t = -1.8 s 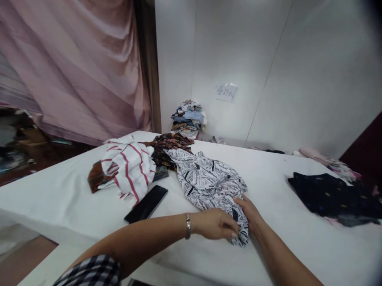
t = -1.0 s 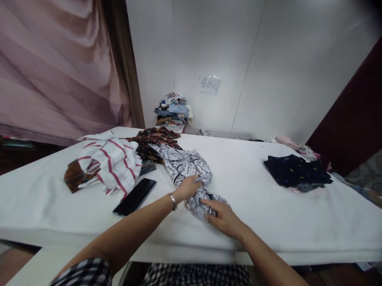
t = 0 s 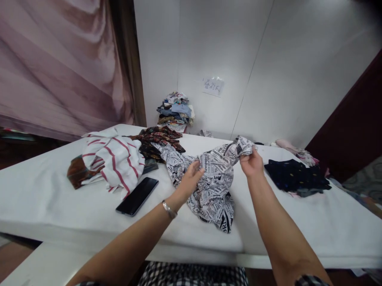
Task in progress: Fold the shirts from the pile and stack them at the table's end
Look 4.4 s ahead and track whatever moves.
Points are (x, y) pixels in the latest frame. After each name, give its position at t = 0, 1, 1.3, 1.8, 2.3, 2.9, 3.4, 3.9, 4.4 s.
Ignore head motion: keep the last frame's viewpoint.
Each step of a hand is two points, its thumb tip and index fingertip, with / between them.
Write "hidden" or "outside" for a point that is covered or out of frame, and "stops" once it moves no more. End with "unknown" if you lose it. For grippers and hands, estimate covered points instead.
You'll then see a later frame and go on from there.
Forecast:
black-and-white newspaper-print shirt: (212, 179) (215, 173) (210, 173) (208, 168) (211, 178) (211, 181) (218, 146) (219, 84) (240, 168)
left hand: (203, 169)/(201, 162) (185, 153)/(185, 152) (189, 181)/(193, 180) (189, 164)/(192, 162) (195, 154)/(196, 165) (187, 184)/(184, 188) (186, 110)/(185, 118) unknown
right hand: (249, 145)/(246, 145) (259, 165)/(261, 161) (228, 194)/(221, 184) (226, 168)/(223, 165) (233, 171)/(232, 175) (236, 187)/(240, 189) (257, 124)/(259, 127) (321, 42)/(262, 38) (278, 146)/(279, 142)

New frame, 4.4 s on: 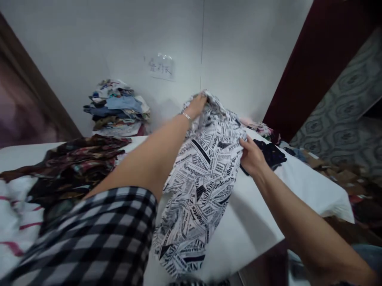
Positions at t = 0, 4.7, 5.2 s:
black-and-white newspaper-print shirt: (203, 175) (170, 195) (170, 185)
left hand: (204, 102)/(205, 96) (152, 200)/(152, 193) (244, 166)/(238, 158)
right hand: (237, 140)/(238, 133) (262, 181)/(260, 180) (255, 177)/(256, 179)

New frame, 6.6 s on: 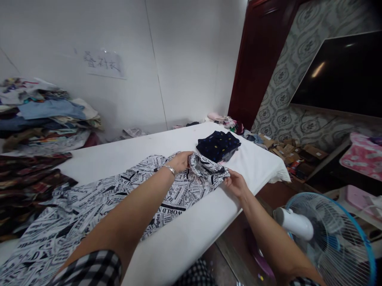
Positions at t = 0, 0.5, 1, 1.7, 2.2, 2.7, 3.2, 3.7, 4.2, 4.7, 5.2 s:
black-and-white newspaper-print shirt: (119, 199) (126, 197) (127, 195) (144, 208) (136, 210) (142, 210) (144, 209) (117, 217) (121, 220) (129, 215) (135, 210)
left hand: (196, 153)/(196, 155) (198, 148)/(198, 146) unknown
right hand: (227, 171)/(227, 170) (223, 171)/(224, 171) (222, 165)/(221, 165) (209, 190)/(204, 188) (183, 198)/(179, 190) (186, 197)/(183, 189) (185, 197)/(183, 188) (176, 196)/(173, 190) (185, 186)/(183, 174) (186, 178)/(183, 175) (206, 187)/(202, 188)

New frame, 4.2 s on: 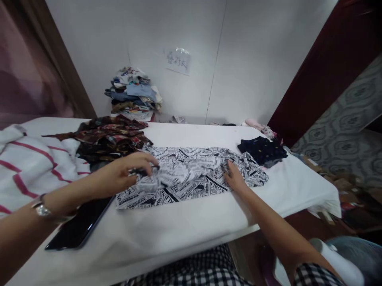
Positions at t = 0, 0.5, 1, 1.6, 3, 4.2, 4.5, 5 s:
black-and-white newspaper-print shirt: (186, 175) (188, 175) (189, 174) (185, 173) (195, 180) (189, 182) (185, 180) (184, 178)
left hand: (136, 178)/(148, 178) (136, 178)/(143, 178) (133, 198)/(143, 198) (151, 205)/(159, 198) (163, 159)/(163, 156) unknown
right hand: (225, 172)/(225, 162) (228, 166)/(224, 163) (245, 181)/(239, 180) (249, 178)/(242, 165) (227, 185)/(225, 175) (206, 156)/(200, 156) (209, 140)/(208, 142) (211, 138)/(212, 140)

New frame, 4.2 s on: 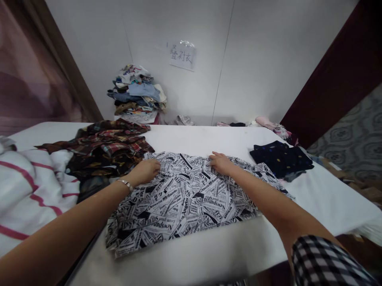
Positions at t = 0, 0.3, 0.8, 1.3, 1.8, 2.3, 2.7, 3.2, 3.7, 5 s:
black-and-white newspaper-print shirt: (194, 197) (190, 196) (189, 195) (194, 196) (198, 193) (204, 189) (201, 187) (196, 189) (200, 197) (190, 197)
right hand: (214, 166)/(207, 166) (217, 147)/(216, 150) (221, 148)/(221, 149) (223, 156)/(218, 148) (226, 128)/(226, 126) unknown

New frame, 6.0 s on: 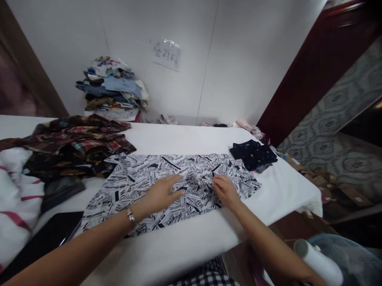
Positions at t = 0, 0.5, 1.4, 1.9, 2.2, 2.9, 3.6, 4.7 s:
black-and-white newspaper-print shirt: (173, 191) (174, 187) (180, 189) (180, 189) (184, 189) (180, 190) stops
left hand: (184, 190)/(184, 177) (198, 177)/(198, 177) (174, 179)/(176, 170) (150, 166)/(146, 166) (157, 183)/(157, 180) unknown
right hand: (213, 184)/(208, 184) (229, 183)/(223, 173) (231, 165)/(227, 164) (215, 162)/(211, 158) (211, 169)/(209, 168) (221, 171)/(215, 169) (211, 171)/(209, 173) (206, 153)/(204, 153)

